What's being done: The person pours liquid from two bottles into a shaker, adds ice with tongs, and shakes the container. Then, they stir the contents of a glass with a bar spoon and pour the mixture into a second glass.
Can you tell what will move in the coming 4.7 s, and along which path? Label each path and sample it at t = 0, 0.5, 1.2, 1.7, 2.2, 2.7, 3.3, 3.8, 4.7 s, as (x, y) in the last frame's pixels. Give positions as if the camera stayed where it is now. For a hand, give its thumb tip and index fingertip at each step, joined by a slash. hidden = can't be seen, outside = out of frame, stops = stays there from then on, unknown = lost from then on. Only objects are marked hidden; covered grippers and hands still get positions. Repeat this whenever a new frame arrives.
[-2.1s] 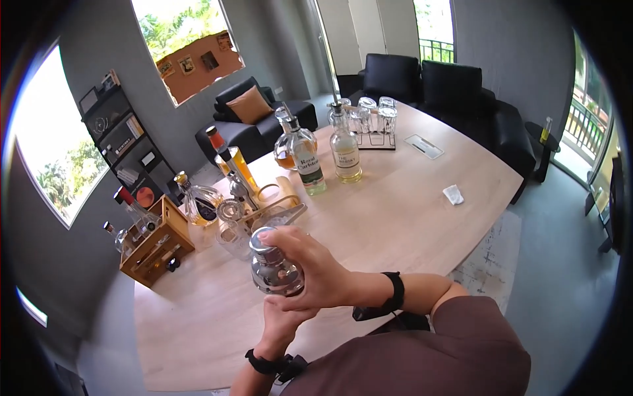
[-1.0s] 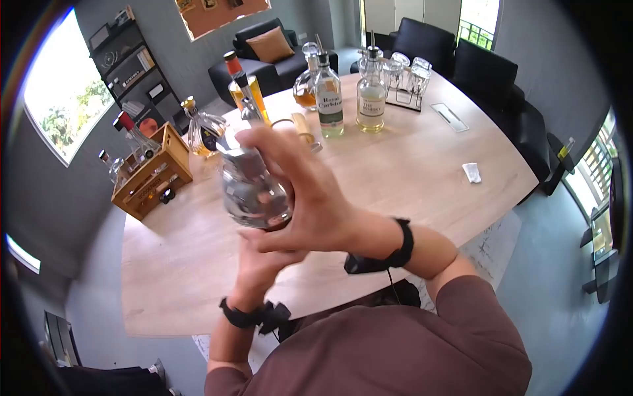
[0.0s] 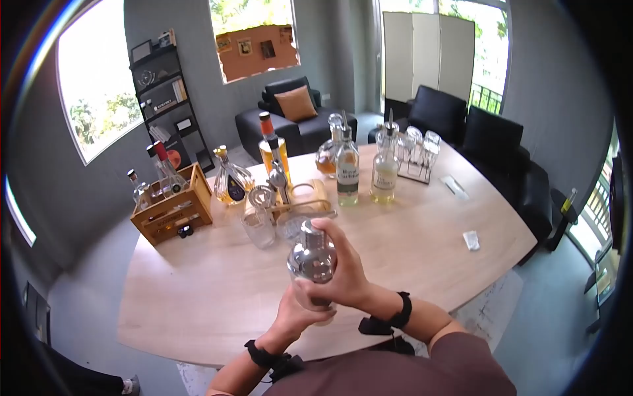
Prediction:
steel cocktail shaker cup: (314, 289) (293, 258) (297, 275) (317, 265) (352, 238) (324, 234) (283, 245) (279, 251) (285, 252)
domed steel shaker lid: (313, 251) (329, 228) (330, 238) (381, 238) (418, 211) (367, 186) (319, 193) (309, 204) (293, 211)
left hand: (336, 307)/(323, 272) (332, 283)/(298, 225) (320, 302)/(301, 257) (310, 297)/(291, 238) (323, 277)/(319, 213) (328, 271)/(303, 220) (332, 273)/(290, 226) (322, 272)/(285, 224) (319, 272)/(297, 226)
right hand: (298, 284)/(315, 223) (291, 277)/(307, 182) (297, 282)/(335, 211) (343, 295)/(413, 214) (408, 241)/(419, 186) (340, 218)/(393, 162) (273, 264)/(296, 154) (270, 256)/(294, 168) (271, 254)/(293, 170)

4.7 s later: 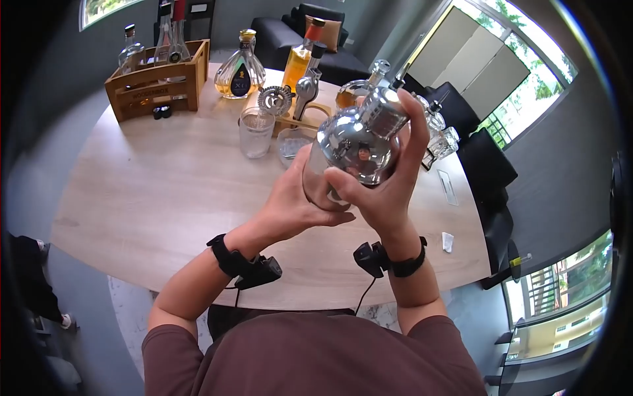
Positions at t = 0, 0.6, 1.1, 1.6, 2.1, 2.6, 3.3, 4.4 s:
steel cocktail shaker cup: (326, 180) (313, 209) (314, 212) (308, 210) (312, 213) (312, 214) (310, 219) (314, 210)
domed steel shaker lid: (364, 136) (336, 175) (330, 186) (447, 146) (357, 158) (357, 160) (362, 167) (370, 174)
left hand: (351, 220)/(336, 153) (326, 235)/(317, 176) (324, 250)/(308, 174) (313, 244)/(308, 198) (320, 244)/(312, 194) (321, 240)/(315, 196) (324, 246)/(317, 203) (321, 245)/(312, 193)
right hand: (322, 178)/(409, 92) (323, 232)/(375, 127) (302, 228)/(358, 151) (454, 175)/(447, 113) (353, 171)/(347, 138) (349, 176)/(349, 136) (350, 190)/(357, 134) (379, 165)/(392, 146)

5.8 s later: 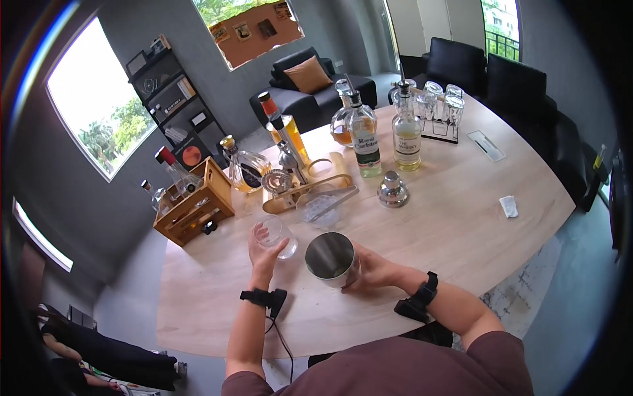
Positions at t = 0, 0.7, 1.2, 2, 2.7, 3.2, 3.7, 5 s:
steel cocktail shaker cup: (333, 261) (369, 219) (335, 235) (321, 234) (305, 239) (289, 251) (285, 253) (296, 248)
clear drinking glass: (276, 240) (305, 265) stops
left hand: (288, 240)/(263, 223) (316, 283)/(292, 249) (319, 291)/(298, 249) stops
right hand: (345, 292)/(332, 245) (356, 264)/(361, 228) (356, 253)/(331, 211) (348, 236)/(304, 211) (326, 230)/(283, 219) (303, 237)/(272, 241) (301, 237)/(265, 249) (314, 230)/(274, 236)

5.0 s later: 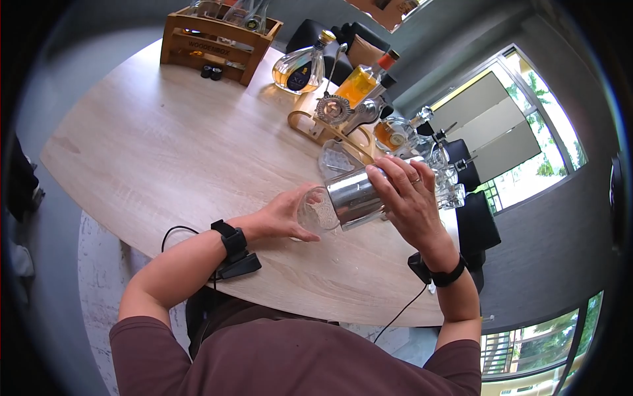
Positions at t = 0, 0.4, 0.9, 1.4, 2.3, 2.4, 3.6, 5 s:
steel cocktail shaker cup: (362, 194) (395, 204) (363, 233) (361, 227) (357, 223) (358, 223) (355, 235) (366, 233)
domed steel shaker lid: hidden hidden (392, 206) (392, 206) (442, 206) (451, 214) (419, 220) (397, 215)
clear drinking glass: (318, 210) (314, 203) (300, 187) stops
left hand: (317, 241)/(324, 189) (316, 234)/(317, 179) (308, 216)/(300, 159) (306, 216)/(295, 149) (359, 254)/(357, 231) (361, 258)/(358, 225) (370, 259)/(369, 220) (353, 258)/(355, 221)
right hand: (385, 195)/(368, 171) (379, 230)/(390, 199) (352, 262)/(370, 220) (369, 259)/(386, 218) (431, 214)/(441, 194) (438, 236)/(449, 198) (399, 229)/(406, 198) (374, 258)/(417, 219)

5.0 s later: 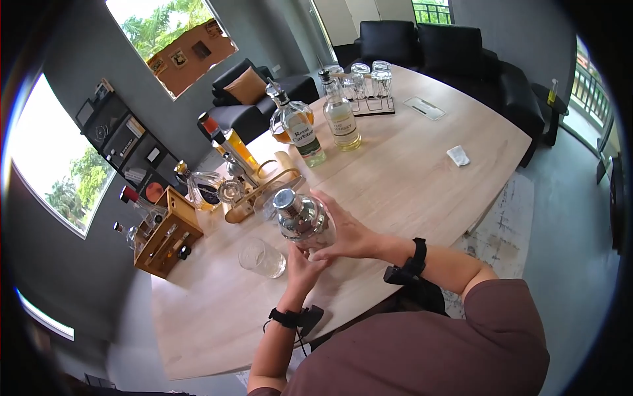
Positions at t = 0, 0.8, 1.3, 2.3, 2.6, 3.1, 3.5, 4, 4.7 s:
steel cocktail shaker cup: (315, 234) (333, 153) stops
domed steel shaker lid: (296, 213) (323, 124) stops
twisted metal bar spoon: hidden hidden hidden (211, 201) (210, 192) (213, 186) (213, 187) (221, 180) (223, 179)
left hand: (333, 255)/(308, 231) (222, 299)/(201, 280) (200, 237)/(198, 232) (195, 179)/(199, 183) (194, 173)/(201, 178) (199, 164)/(204, 169) (202, 168)/(204, 174) (213, 163)/(214, 168) (215, 162)/(214, 164)
right hand: (313, 259)/(312, 191) (324, 163)/(340, 126) (343, 178)/(347, 178) (337, 192)/(340, 190) stops

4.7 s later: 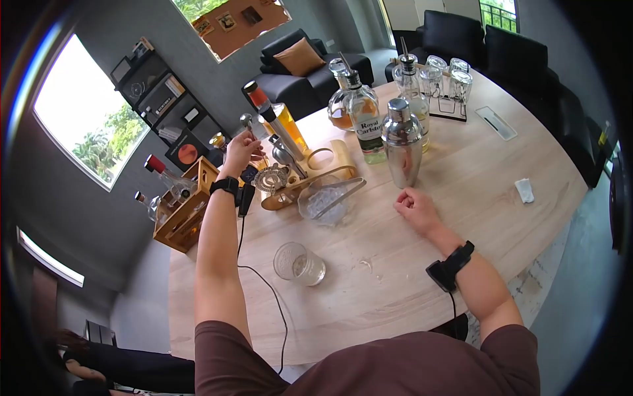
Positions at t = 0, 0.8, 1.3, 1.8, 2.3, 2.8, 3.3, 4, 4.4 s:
clear drinking glass: (299, 264) (299, 264) (299, 264) (299, 264) (299, 264) (299, 264) (340, 270) stops
twisted metal bar spoon: (266, 161) (260, 168) (253, 187) (241, 235) (323, 277) (348, 240) (330, 264) (330, 249) (331, 248)
left hand: (259, 141)/(258, 142) (255, 149)/(254, 150) (243, 162)/(244, 164) (193, 198)/(196, 197) (291, 264)/(302, 263) (318, 284)/(288, 245) (356, 291)/(332, 246) stops
right hand: (395, 205)/(400, 204) (395, 207)/(399, 206) (395, 207)/(399, 205) (392, 204)/(395, 199) (334, 302)/(320, 301) (347, 243)/(336, 238) (322, 269)/(323, 261) (325, 260)/(327, 256) (326, 255)/(331, 255)

